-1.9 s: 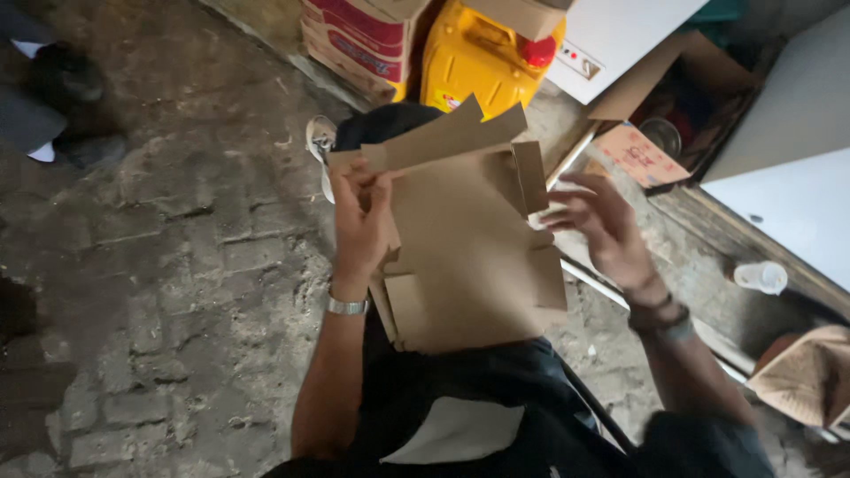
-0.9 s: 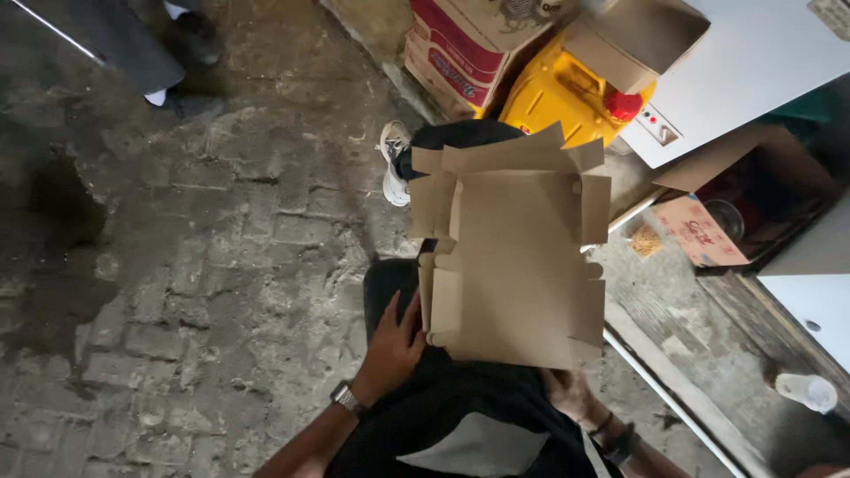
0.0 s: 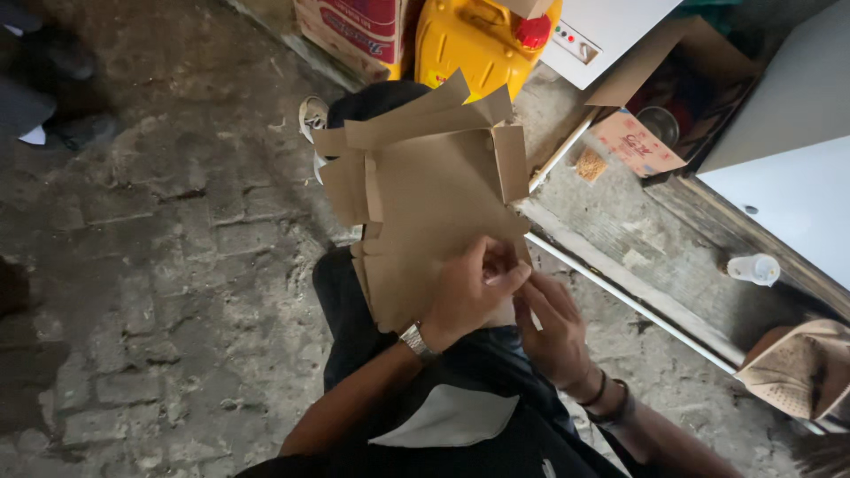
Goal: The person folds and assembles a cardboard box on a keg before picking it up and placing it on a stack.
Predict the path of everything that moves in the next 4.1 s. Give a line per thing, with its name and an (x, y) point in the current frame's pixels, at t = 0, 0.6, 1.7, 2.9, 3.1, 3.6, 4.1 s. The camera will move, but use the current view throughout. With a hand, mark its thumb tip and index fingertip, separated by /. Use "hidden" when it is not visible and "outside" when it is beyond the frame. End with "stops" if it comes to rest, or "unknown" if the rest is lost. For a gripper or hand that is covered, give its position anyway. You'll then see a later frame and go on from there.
brown foldable cardboard box: (436, 228) (424, 226) (421, 225) (405, 231) (400, 229) (396, 233) (397, 236)
left hand: (529, 267)/(505, 255) (474, 267)/(468, 281) (448, 278)/(452, 291) (436, 253)/(450, 267) (438, 252)/(452, 265) (435, 249)/(449, 262) (432, 249)/(448, 262)
right hand: (515, 297)/(511, 274) (508, 244)/(508, 222) (520, 229)/(518, 221) (465, 251)/(455, 250) (458, 250)/(451, 243) (454, 250)/(449, 252) (460, 254)/(462, 235)

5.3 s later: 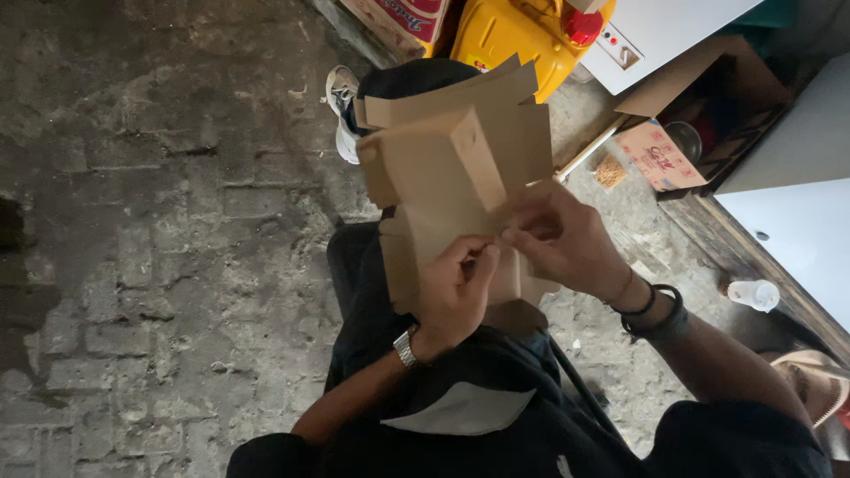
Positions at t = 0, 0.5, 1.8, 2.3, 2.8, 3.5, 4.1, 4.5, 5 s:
brown foldable cardboard box: (445, 210) (438, 214) (430, 219) (434, 219) (436, 221) (429, 232) (420, 251) (417, 249) (409, 274)
left hand: (487, 246)/(498, 250) (479, 238)/(491, 243) (482, 240)/(492, 234) (482, 230)/(488, 250) (509, 267)/(501, 267) (496, 282)/(493, 275) (498, 293)/(499, 284) (497, 290)/(495, 274) (523, 298)/(520, 283)
right hand: (503, 235)/(515, 214) (501, 238)/(509, 233) (499, 239)/(496, 218) (526, 275)/(518, 265) (519, 297)/(514, 296) (512, 299)/(514, 302) (518, 292)/(521, 299) (513, 284)/(518, 286) (545, 266)/(504, 250)

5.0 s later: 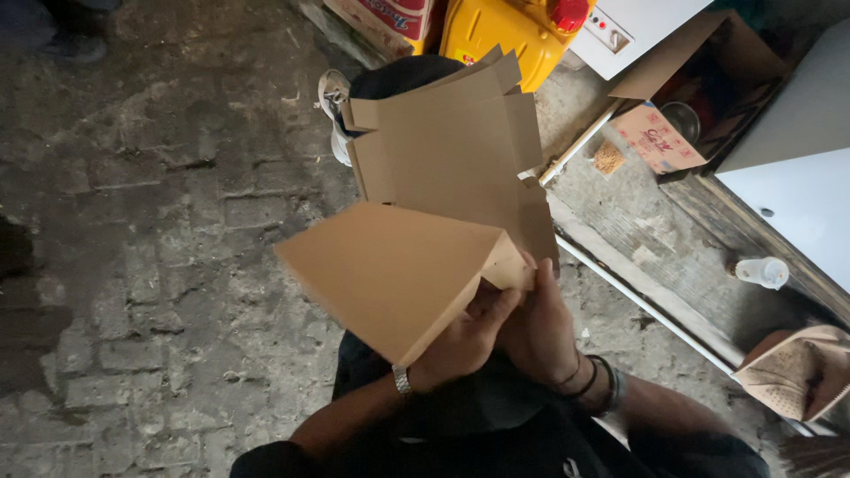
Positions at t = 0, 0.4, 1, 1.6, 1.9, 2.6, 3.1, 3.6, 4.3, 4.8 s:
brown foldable cardboard box: (405, 272) (389, 245) (396, 202) (400, 187) (409, 179) (408, 221) (414, 231) (418, 230) (418, 218) (394, 203)
left hand: (519, 288)/(516, 273) (522, 277)/(509, 254) (494, 254)/(490, 218) (506, 251)/(503, 211) (499, 245)/(498, 211) (505, 249)/(494, 205) (503, 248)/(481, 203) (507, 255)/(490, 201) (510, 245)/(500, 205) (486, 240)/(479, 207)
right hand: (540, 255)/(498, 242) (548, 233)/(515, 200) (558, 218)/(520, 177) (555, 226)/(534, 175) (553, 220)/(536, 166) (533, 212)/(531, 185) (543, 202)/(546, 204) (534, 213)/(553, 224) (542, 210)/(539, 203) (542, 205)/(529, 192)

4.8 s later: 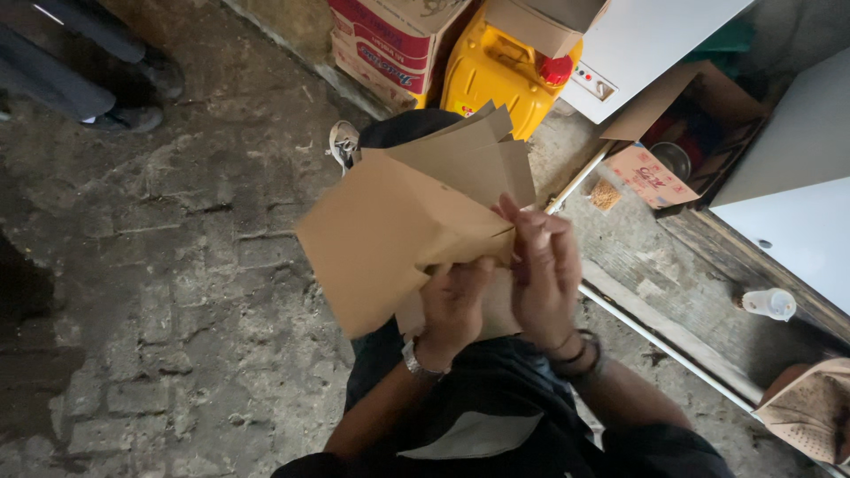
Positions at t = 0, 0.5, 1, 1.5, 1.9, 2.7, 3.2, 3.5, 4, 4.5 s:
brown foldable cardboard box: (401, 236) (398, 231) (411, 217) (426, 223) (424, 226) (496, 206) (444, 193) (462, 194) (464, 198) (471, 196)
left hand: (486, 269)/(479, 239) (496, 268)/(486, 234) (488, 267)/(488, 289) (488, 252)/(498, 243) (488, 247)/(498, 236) (362, 238)/(362, 230) (378, 235)/(369, 216) (381, 242)/(400, 222) (409, 238)/(424, 215) (427, 240)/(427, 232)
right hand: (534, 236)/(522, 224) (518, 235)/(511, 204) (496, 224)/(459, 211) (484, 238)/(476, 218) (490, 250)/(482, 234) (567, 234)/(559, 203) (505, 243)/(513, 218) (407, 294)/(409, 237) (475, 254)/(469, 263) (466, 251)/(464, 269)

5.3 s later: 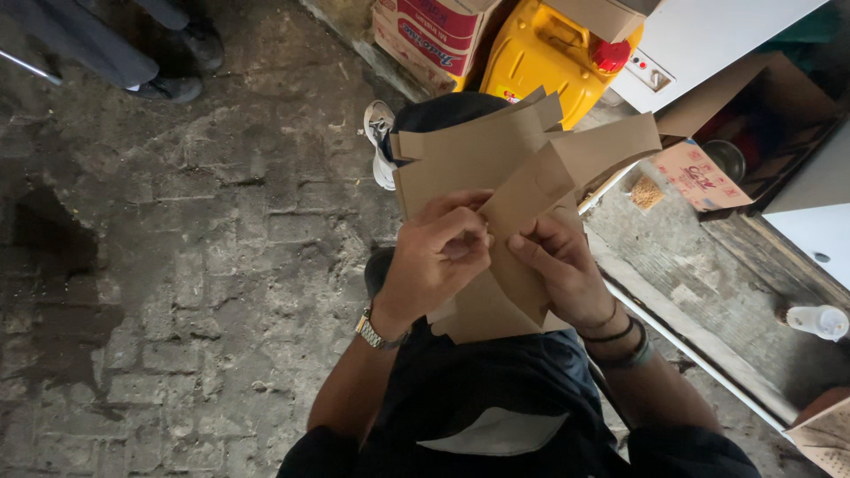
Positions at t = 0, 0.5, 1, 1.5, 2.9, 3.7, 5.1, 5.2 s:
brown foldable cardboard box: (551, 199) (559, 213) (561, 208) (593, 193) (585, 228) (591, 251) (559, 252) (560, 251)
left hand: (491, 238)/(483, 238) (497, 243)/(503, 233) (494, 233)/(502, 208) (546, 292)/(511, 252) (488, 252)/(481, 259) (493, 254)/(487, 244) (461, 237)/(477, 206) (460, 241)/(474, 205)
right hand: (511, 237)/(514, 246) (517, 243)/(511, 248) (514, 241)/(502, 222) (576, 195)/(560, 200) (533, 262)/(511, 249) (523, 267)/(511, 238) (496, 269)/(484, 254) (496, 270)/(485, 255)

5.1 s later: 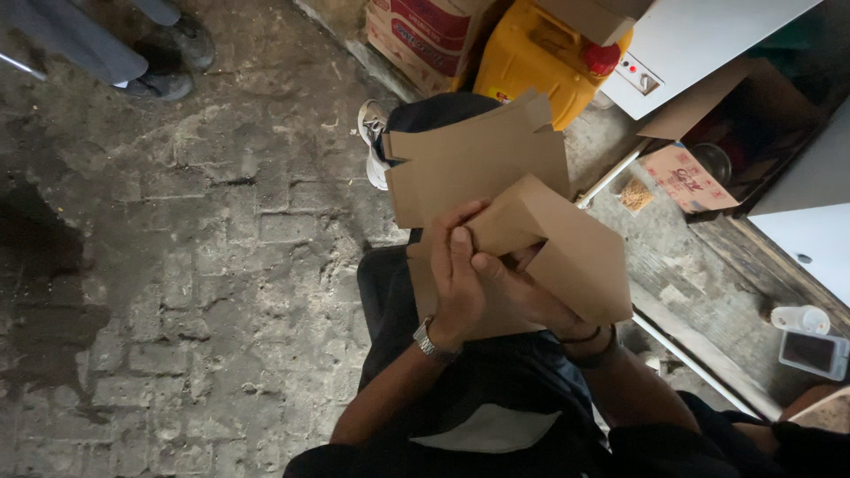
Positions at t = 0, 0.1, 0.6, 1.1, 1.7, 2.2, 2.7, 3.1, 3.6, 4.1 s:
brown foldable cardboard box: (551, 250) (552, 249) (555, 235) (489, 196) (492, 194) (507, 184) (524, 218) (541, 282) (559, 251) (547, 220)
left hand: (455, 235)/(470, 204) (454, 238)/(467, 203) (474, 258)/(456, 181) (433, 204)/(420, 182) (443, 229)/(449, 188) (483, 309)/(394, 181) (482, 304)/(408, 189) (479, 303)/(480, 246) (473, 254)/(486, 197) (462, 209)/(494, 188)
right hand: (489, 267)/(477, 253) (489, 268)/(478, 254) (475, 266)/(475, 261) (507, 284)/(529, 235) (534, 264)/(565, 239) (571, 280)/(607, 250) (586, 283)/(616, 161) (594, 252)/(571, 226) (605, 244)/(593, 219) (615, 212)/(586, 199)

